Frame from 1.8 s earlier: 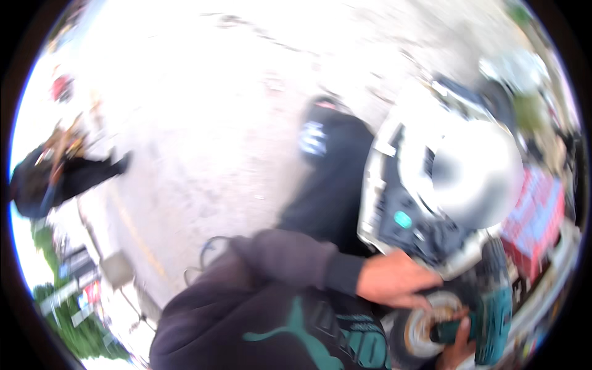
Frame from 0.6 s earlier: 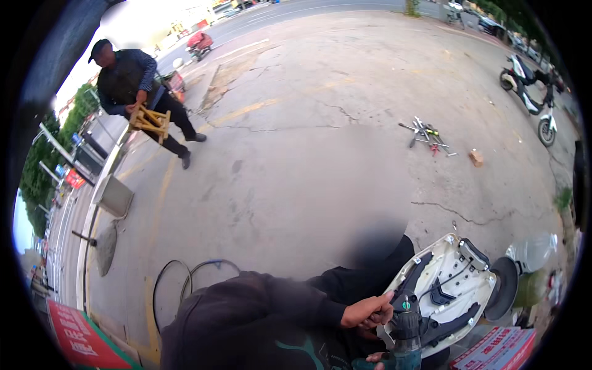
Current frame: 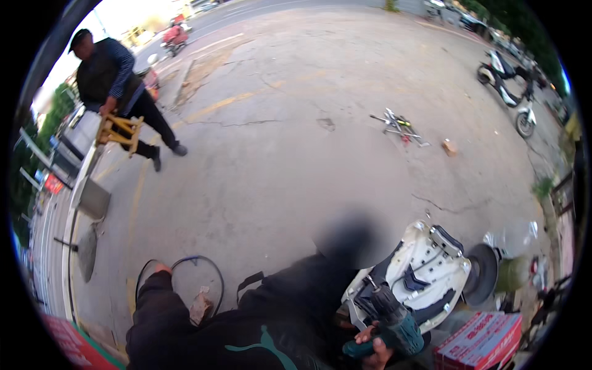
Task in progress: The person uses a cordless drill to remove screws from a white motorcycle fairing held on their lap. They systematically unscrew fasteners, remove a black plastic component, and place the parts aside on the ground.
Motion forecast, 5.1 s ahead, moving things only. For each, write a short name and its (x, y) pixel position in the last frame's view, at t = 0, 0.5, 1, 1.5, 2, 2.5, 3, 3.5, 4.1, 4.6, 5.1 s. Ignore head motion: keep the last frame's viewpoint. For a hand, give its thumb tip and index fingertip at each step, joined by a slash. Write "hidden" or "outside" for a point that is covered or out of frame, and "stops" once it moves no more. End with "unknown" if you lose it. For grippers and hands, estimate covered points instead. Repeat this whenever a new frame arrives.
teal cordless drill: (396, 326) (368, 345) outside (351, 368) outside (327, 368) outside outside outside (358, 349) (335, 295)
white motorcycle fairing with black insert: (414, 279) (414, 279) (405, 287) (400, 276) stops
left hand: (181, 255)/(176, 256) (240, 180)/(233, 182) (406, 308)/(390, 301) (390, 365)/outside outside outside outside outside (362, 364)/(347, 368) (380, 324)/(368, 344) (359, 256)/(351, 292)
right hand: (370, 337)/(359, 331) (348, 359)/(355, 342) outside outside outside (372, 359)/(373, 342) (378, 366)/(380, 354) outside/(380, 356) (364, 367)/(372, 353) (366, 369)/(365, 365) outside

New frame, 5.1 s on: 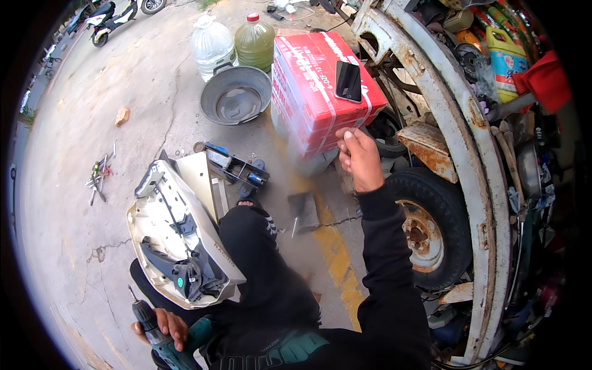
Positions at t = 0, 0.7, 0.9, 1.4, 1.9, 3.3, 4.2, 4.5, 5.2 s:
teal cordless drill: (166, 344) (172, 331) (172, 328) (177, 324) (179, 326) (179, 328) (261, 288) (283, 249) (275, 259)
white motorcycle fairing with black insert: (179, 240) (179, 240) (179, 240) (179, 240) (179, 240) (179, 240) (179, 240) (179, 240) (211, 226)
black smartphone: (348, 81) (348, 81) (342, 59) (322, 52) stops
left hand: (130, 323)/(162, 331) (144, 316)/(172, 321) (146, 315)/(173, 320) (152, 312)/(179, 316) (154, 309)/(180, 315) (152, 311)/(180, 317) (211, 310)/(214, 281) (153, 272)/(135, 262) (149, 220)/(158, 217)
right hand: (348, 136)/(340, 137) (349, 88)/(354, 87) (354, 78)/(357, 82) (340, 70)/(342, 72) (343, 82)/(343, 80) (364, 70)/(363, 68) (255, 313)/(247, 288) (286, 280)/(268, 233) (272, 277)/(267, 258)

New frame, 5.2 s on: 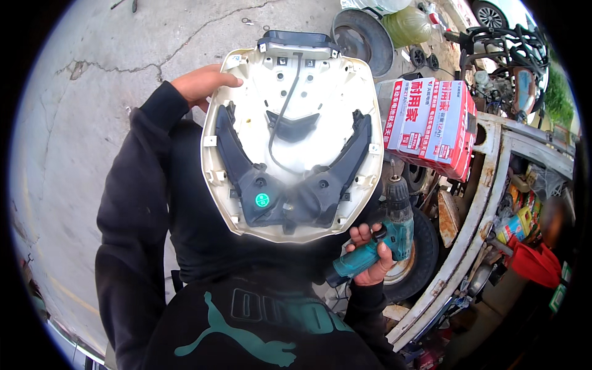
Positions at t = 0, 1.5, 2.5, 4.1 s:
teal cordless drill: (393, 236) (424, 171) (373, 169) (271, 151)
white motorcycle fairing with black insert: (292, 141) (277, 129) (271, 134) (280, 137)
left hand: (237, 81)/(235, 82) (223, 190)/(226, 167) (212, 183)/(226, 169) (269, 97)/(263, 80)
right hand: (384, 248)/(375, 227) (410, 178)/(403, 158) (353, 188)/(352, 160) (304, 146)/(302, 131)

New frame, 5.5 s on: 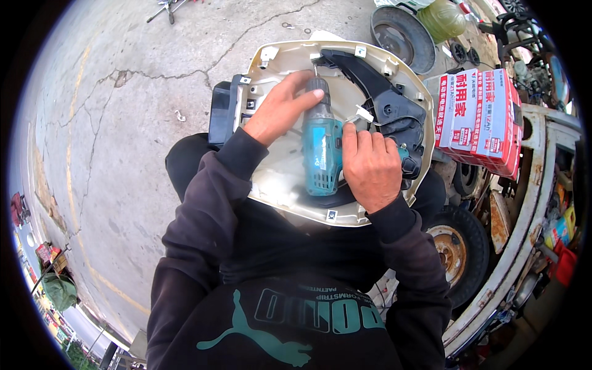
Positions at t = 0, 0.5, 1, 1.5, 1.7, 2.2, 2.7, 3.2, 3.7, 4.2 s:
teal cordless drill: (324, 148) (322, 147) (319, 145) (313, 137) (310, 135) (308, 138) (308, 140) (306, 141) (303, 142) (308, 151)
left hand: (317, 93)/(313, 76) (321, 95)/(314, 78) (305, 83)/(298, 55) (294, 55)/(296, 36) (293, 56)/(296, 37) (292, 57)/(295, 36) (297, 60)/(297, 34) (300, 65)/(313, 58) (298, 67)/(312, 61) (299, 69)/(308, 65)
right hand: (354, 141)/(355, 130) (353, 143)/(353, 125) (351, 142)/(351, 123) (347, 135)/(346, 122) (344, 135)/(344, 130) (342, 136)/(342, 138) (342, 139)/(343, 144) (340, 144)/(341, 143) (338, 144)/(340, 137) (340, 150)/(348, 137)

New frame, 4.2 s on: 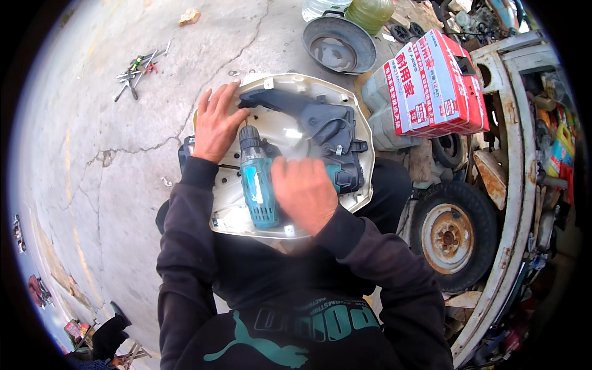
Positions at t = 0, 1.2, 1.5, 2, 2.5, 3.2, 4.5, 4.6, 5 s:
teal cordless drill: (260, 185) (398, 214) (395, 224) (418, 220) (382, 207) (379, 204) (404, 186) (367, 175) (321, 167)
white motorcycle fairing with black insert: (285, 155) (286, 158) (286, 158) (284, 175) (316, 147) (288, 109) (278, 156) (272, 157) (274, 160)
left hand: (238, 116)/(243, 111) (286, 146)/(287, 140) (279, 153)/(278, 147) (264, 175)/(273, 158) (266, 171)/(266, 161) (461, 90)/(460, 84) (250, 100)/(238, 83) (252, 100)/(239, 82) (255, 99)/(240, 78)
right hand: (287, 175)/(290, 162) (385, 220)/(392, 222) (381, 225)/(392, 230) (409, 249)/(391, 228) (367, 230)/(366, 176) (361, 217)/(363, 171) (388, 187)/(395, 162) (383, 169)/(383, 148) (347, 161)/(341, 142)

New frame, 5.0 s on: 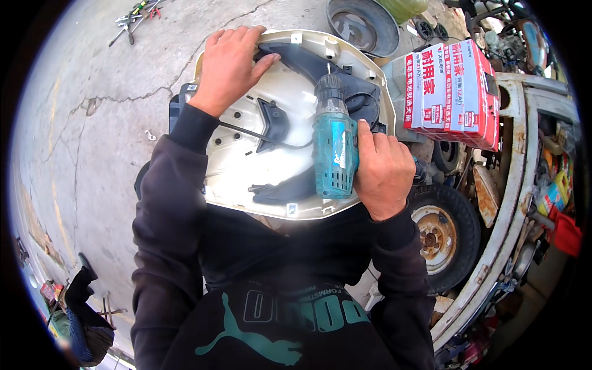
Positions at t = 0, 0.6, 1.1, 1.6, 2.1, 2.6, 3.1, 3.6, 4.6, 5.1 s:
teal cordless drill: (336, 146) (439, 174) (438, 201) (442, 160) (432, 104) (436, 108) (418, 117) (408, 83) (422, 95) (432, 101)
white motorcycle fairing with black insert: (289, 128) (287, 132) (313, 132) (305, 130) (272, 138) (268, 137) (262, 139) (256, 139) (255, 138) (265, 137)
left hand: (274, 55)/(263, 29) (274, 67)/(264, 42) (258, 82)/(253, 51) (264, 86)/(256, 51) (284, 82)/(278, 50) (289, 74)/(283, 48) (281, 60)/(281, 54) (279, 57)/(274, 56) (277, 58)/(274, 54) (302, 73)/(300, 43)
right hand: (366, 145)/(364, 124) (412, 199)/(420, 175) (409, 221)/(418, 202) (425, 191)/(429, 164) (420, 146)/(416, 116) (418, 146)/(419, 124) (413, 141)/(412, 121) (410, 117)/(401, 100) (417, 124)/(410, 107) (424, 135)/(417, 115)

